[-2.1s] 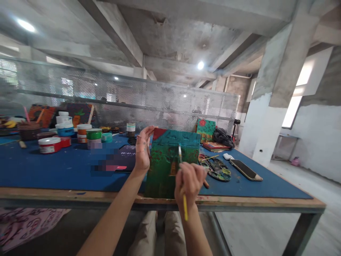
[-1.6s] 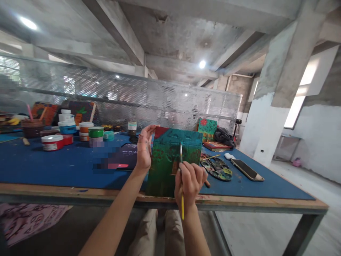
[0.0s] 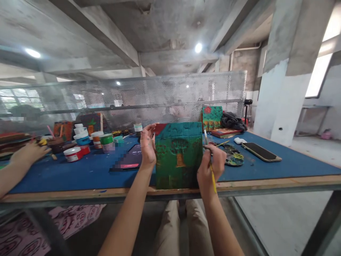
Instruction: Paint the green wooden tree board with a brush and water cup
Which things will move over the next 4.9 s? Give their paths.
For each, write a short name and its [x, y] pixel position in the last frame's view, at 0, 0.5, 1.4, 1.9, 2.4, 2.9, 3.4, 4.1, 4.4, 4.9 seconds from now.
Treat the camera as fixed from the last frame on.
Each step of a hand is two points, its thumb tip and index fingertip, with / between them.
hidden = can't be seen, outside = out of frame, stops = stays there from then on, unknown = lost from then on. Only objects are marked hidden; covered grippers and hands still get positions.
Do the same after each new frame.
yellow-handled paintbrush: [210, 161] [212, 161] [193, 161] [174, 161] [175, 155] [179, 152] [184, 158] [190, 171] [203, 173] [209, 170]
right hand: [209, 151]/[206, 147] [209, 151]/[205, 147] [193, 149]/[189, 148] [179, 149]/[175, 147] [178, 145]/[174, 145] [177, 145]/[173, 145] [178, 152]/[174, 152] [188, 162]/[183, 160] [203, 163]/[197, 158] [206, 161]/[202, 156]

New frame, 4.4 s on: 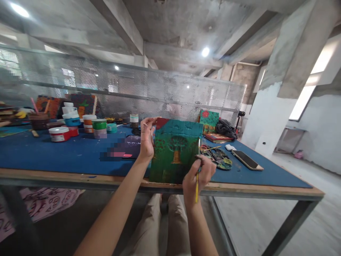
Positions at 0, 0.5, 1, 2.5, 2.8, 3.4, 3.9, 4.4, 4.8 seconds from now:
yellow-handled paintbrush: [198, 171] [204, 169] [178, 167] [183, 164] [173, 164] [175, 158] [185, 151] [189, 148] [188, 145]
right hand: [199, 162]/[194, 157] [202, 161]/[199, 156] [174, 158]/[173, 157] [175, 157]/[174, 156] [171, 157]/[169, 156] [174, 153]/[171, 153] [182, 144]/[181, 144] [183, 143]/[181, 142] [182, 141]/[180, 140]

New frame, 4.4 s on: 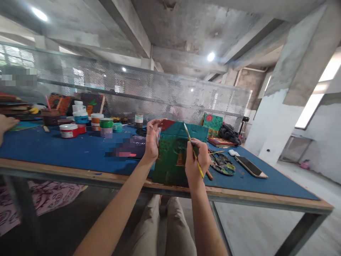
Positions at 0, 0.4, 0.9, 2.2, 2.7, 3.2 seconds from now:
yellow-handled paintbrush: [194, 151] [194, 148] [210, 158] [222, 176] [209, 167] [212, 167]
left hand: [150, 126]/[160, 123] [150, 126]/[160, 123] [150, 126]/[159, 123] [151, 124]/[160, 122] [162, 124]/[160, 124] [159, 125]/[160, 125]
right hand: [188, 146]/[186, 145] [188, 143]/[186, 142] [208, 150]/[208, 149] [218, 168]/[218, 168] [209, 159]/[205, 159] [210, 159]/[207, 158]

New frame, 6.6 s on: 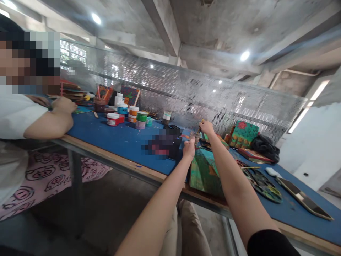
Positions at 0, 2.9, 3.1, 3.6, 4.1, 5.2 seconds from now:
yellow-handled paintbrush: [200, 129] hidden [263, 151] [227, 138] [227, 139] [249, 152]
left hand: [193, 136]/[192, 144] [202, 140]/[196, 144] stops

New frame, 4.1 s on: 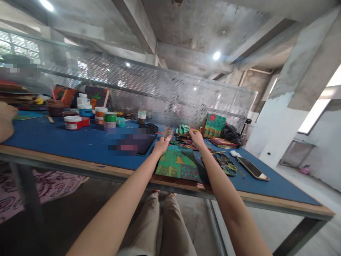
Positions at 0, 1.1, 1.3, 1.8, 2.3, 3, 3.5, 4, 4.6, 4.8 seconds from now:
yellow-handled paintbrush: [194, 132] [209, 141] [209, 141] [210, 141] [214, 142] [208, 142] [208, 143] [210, 140] [195, 145] [195, 146]
right hand: [189, 128]/[189, 133] [205, 136]/[206, 144] [205, 136]/[207, 144] [206, 136]/[209, 144] [210, 134]/[210, 142] [209, 134]/[206, 142] [208, 135]/[205, 143] [207, 134]/[204, 140] [197, 138]/[195, 145] [198, 137]/[195, 145]

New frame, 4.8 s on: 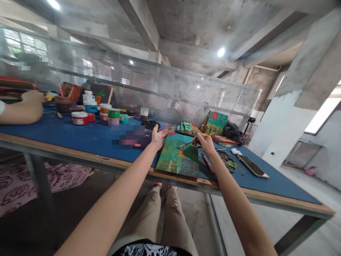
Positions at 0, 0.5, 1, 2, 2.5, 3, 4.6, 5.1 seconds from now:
green wooden tree board: [179, 154] [178, 154] [178, 154] [178, 154] [179, 155] [179, 154] [184, 161] [184, 161]
yellow-handled paintbrush: [194, 142] [196, 138] [199, 138] [205, 140] [187, 141] [191, 139] [182, 120] [174, 124]
right hand: [198, 133]/[195, 141] [197, 133]/[195, 139] [201, 132]/[198, 139] [206, 130]/[203, 139] [188, 135]/[187, 143] [192, 132]/[190, 140] [179, 120]/[181, 123] [172, 122]/[173, 125]

